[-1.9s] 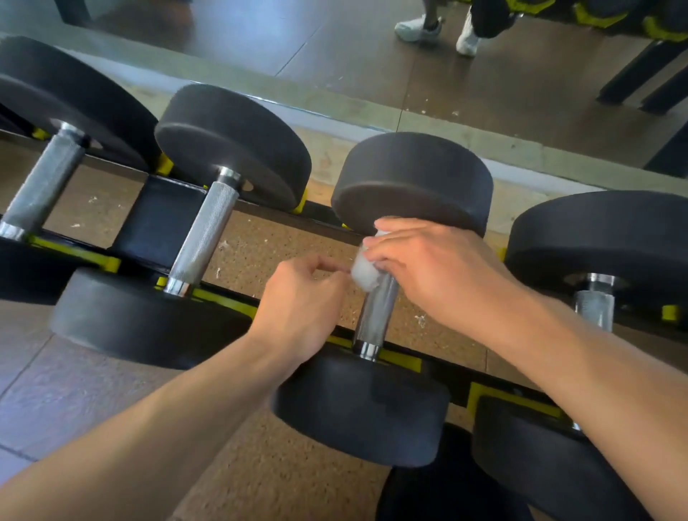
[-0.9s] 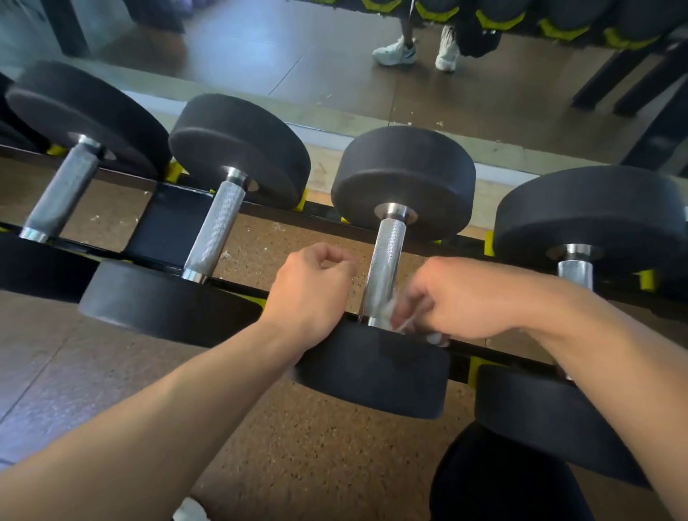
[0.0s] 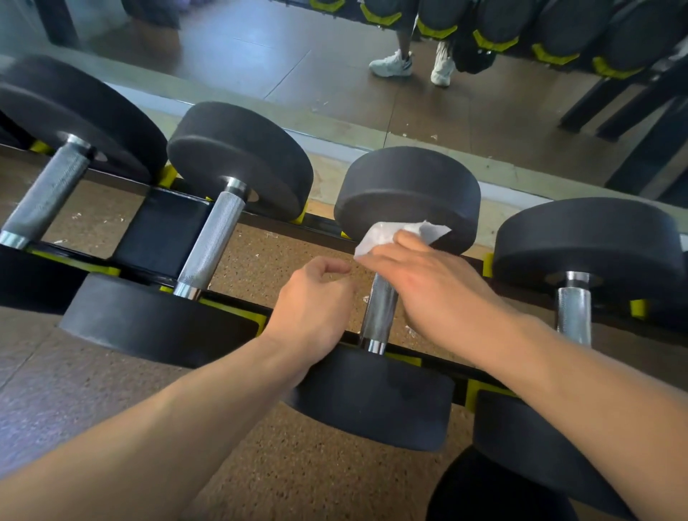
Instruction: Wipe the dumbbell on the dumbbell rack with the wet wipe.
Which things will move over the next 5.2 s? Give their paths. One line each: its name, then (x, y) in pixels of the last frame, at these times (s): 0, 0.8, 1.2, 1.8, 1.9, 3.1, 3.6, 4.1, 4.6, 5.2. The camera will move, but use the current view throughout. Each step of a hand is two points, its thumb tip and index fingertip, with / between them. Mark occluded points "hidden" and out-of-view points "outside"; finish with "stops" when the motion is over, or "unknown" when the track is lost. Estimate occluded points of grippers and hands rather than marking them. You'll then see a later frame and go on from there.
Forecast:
white wet wipe: (393, 235) (387, 246) (366, 249) (362, 221) (377, 238) (428, 242) (394, 299) hidden hidden hidden
left hand: (351, 277)/(356, 261) (352, 278)/(361, 262) (343, 263)/(350, 253) (316, 242)/(330, 242) (319, 241)/(332, 243) (355, 253)/(366, 275) (353, 254)/(366, 276) unknown
right hand: (425, 278)/(352, 248) (415, 267)/(378, 259) (381, 290)/(341, 284) (385, 265)/(345, 253) (388, 280)/(358, 282) (429, 233)/(412, 214) (368, 320)/(370, 343) unknown

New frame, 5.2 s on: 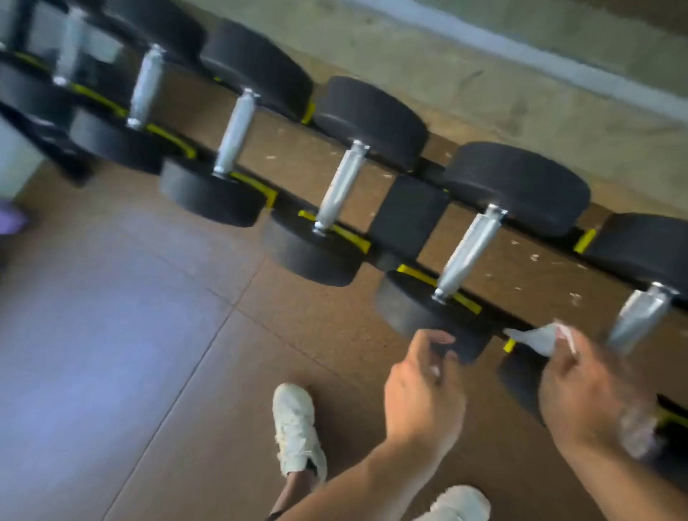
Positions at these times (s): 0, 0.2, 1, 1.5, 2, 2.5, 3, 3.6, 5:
white wet wipe: hidden (544, 339) (559, 335) (474, 223) (486, 218) (487, 225) (444, 209) (435, 200) (448, 262)

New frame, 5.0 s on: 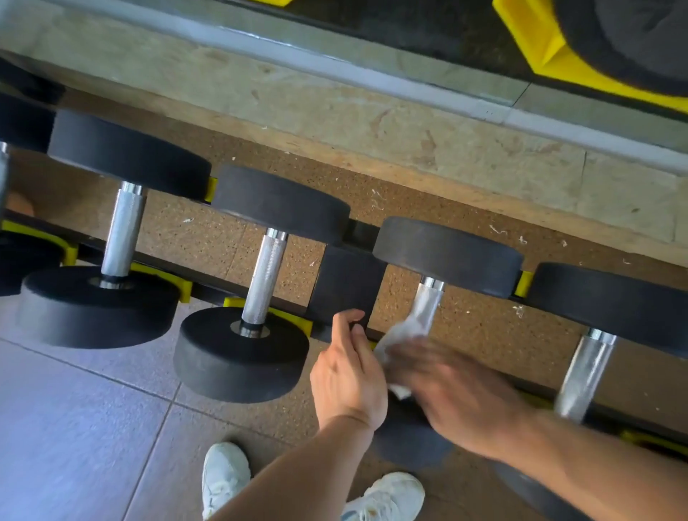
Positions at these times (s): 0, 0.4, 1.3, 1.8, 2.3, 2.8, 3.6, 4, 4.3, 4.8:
white wet wipe: (400, 342) (469, 308) (418, 379) (318, 307) (265, 296) (304, 244) (274, 264) (259, 251) (251, 247) (222, 320)
left hand: (353, 325)/(363, 314) (353, 326)/(364, 314) (356, 324)/(369, 314) (203, 362)/(211, 368) (221, 280)/(233, 285) (207, 263)/(222, 287) (214, 275)/(225, 286) (239, 276)/(252, 255) (221, 271)/(226, 246) (212, 270)/(220, 260)
right hand: (420, 379)/(378, 373) (473, 312)/(465, 303) (434, 392)/(413, 374) (315, 327)/(316, 295) (268, 305)/(279, 287) (290, 253)/(301, 252) (277, 277)/(274, 262) (275, 271)/(257, 253) (232, 284)/(247, 293) (226, 333)/(227, 335)

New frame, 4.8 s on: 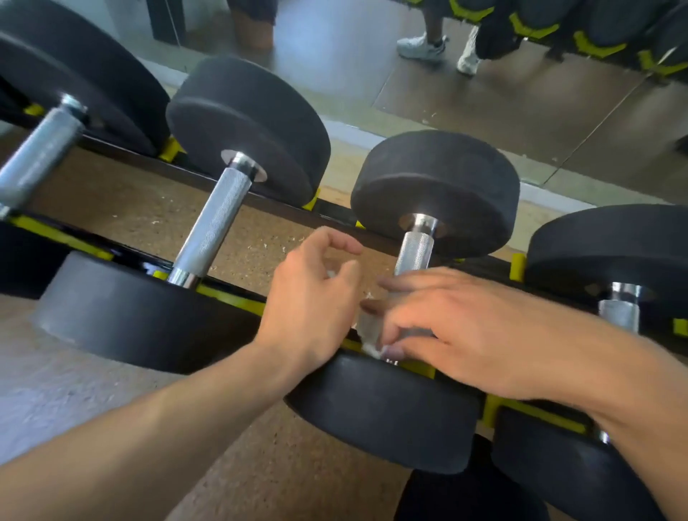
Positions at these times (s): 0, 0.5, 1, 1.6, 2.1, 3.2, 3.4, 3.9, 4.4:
white wet wipe: (372, 331) (372, 335) (413, 352) (382, 250) (405, 272) (407, 271) (414, 275) (434, 223) (397, 295)
small crumpled white wipe piece: hidden hidden hidden hidden (339, 329) (341, 323) (341, 325) (336, 323) (333, 316)
left hand: (347, 266)/(362, 251) (353, 263)/(363, 265) (366, 258)/(370, 268) (339, 241)/(346, 246) (382, 248)/(383, 270) (377, 256)/(375, 224) (386, 260)/(381, 226) (383, 246)/(369, 217) (345, 280)/(351, 288)
right hand: (383, 350)/(376, 356) (385, 344)/(361, 354) (394, 350)/(369, 360) (421, 240)/(394, 226) (390, 303)/(377, 270) (390, 317)/(380, 252) (397, 261)/(382, 262) (443, 210)/(416, 202) (417, 301)/(376, 281)

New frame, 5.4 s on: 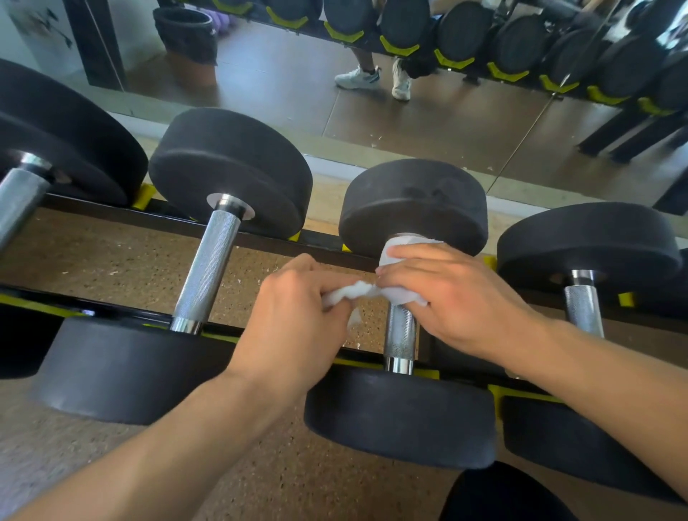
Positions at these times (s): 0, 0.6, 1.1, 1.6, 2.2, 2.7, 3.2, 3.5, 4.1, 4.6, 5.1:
white wet wipe: (400, 271) (393, 271) (398, 300) (410, 328) (397, 273) (452, 204) (413, 279) (409, 298) (402, 274) (398, 277) (426, 296)
small crumpled white wipe piece: (344, 295) (347, 284) (351, 297) (333, 233) (327, 241) (337, 277) (349, 293) (353, 301) (355, 289) (356, 291) (347, 318)
left hand: (347, 293)/(374, 286) (335, 270)/(336, 264) (342, 267)/(353, 286) (360, 251)/(341, 234) (324, 268)/(349, 238) (317, 275)/(338, 243) (335, 273)/(360, 268) (339, 262)/(366, 282) (378, 274)/(384, 283) (372, 284)/(378, 273) (355, 314)/(372, 313)
right hand: (399, 293)/(383, 282) (404, 293)/(389, 270) (398, 305)/(388, 323) (409, 304)/(387, 327) (395, 298)/(375, 291) (498, 197)/(479, 177) (397, 305)/(394, 323) (415, 261)/(384, 254) (402, 305)/(374, 307) (387, 298)/(371, 287) (428, 340)/(406, 343)

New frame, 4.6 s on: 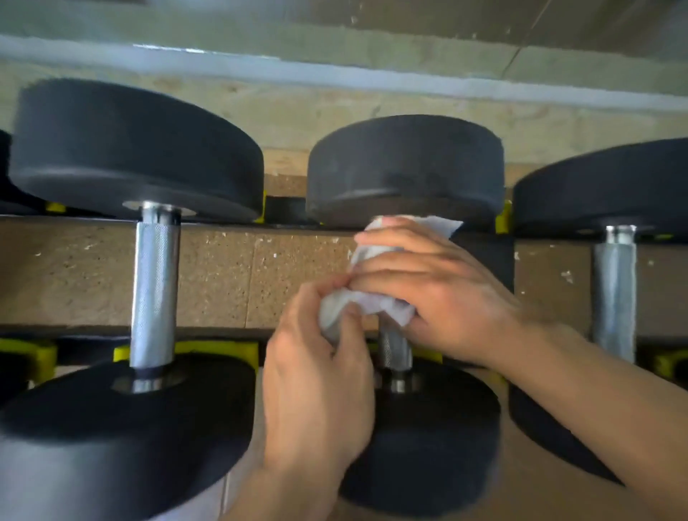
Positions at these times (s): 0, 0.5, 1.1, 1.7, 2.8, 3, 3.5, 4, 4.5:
white wet wipe: (389, 263) (422, 311) (411, 335) (447, 309) (395, 299) (230, 241) (192, 284) (146, 273) (142, 224)
small crumpled white wipe piece: (335, 310) (330, 341) (329, 339) (327, 338) (64, 351) (65, 351) (54, 353) (59, 354) (49, 357)
left hand: (355, 298)/(361, 283) (339, 334)/(359, 328) (336, 330)/(353, 334) (337, 333)/(356, 334) (62, 328)/(97, 336) (60, 333)/(96, 346) (45, 333)/(91, 349) (51, 333)/(92, 352) (39, 337)/(90, 352)
right hand: (378, 289)/(358, 279) (426, 370)/(400, 377) (369, 377)/(402, 348) (455, 311)/(434, 307) (381, 294)/(411, 288) (228, 249)/(238, 224) (189, 298)/(183, 280) (161, 286)/(150, 273) (127, 216)/(150, 229)

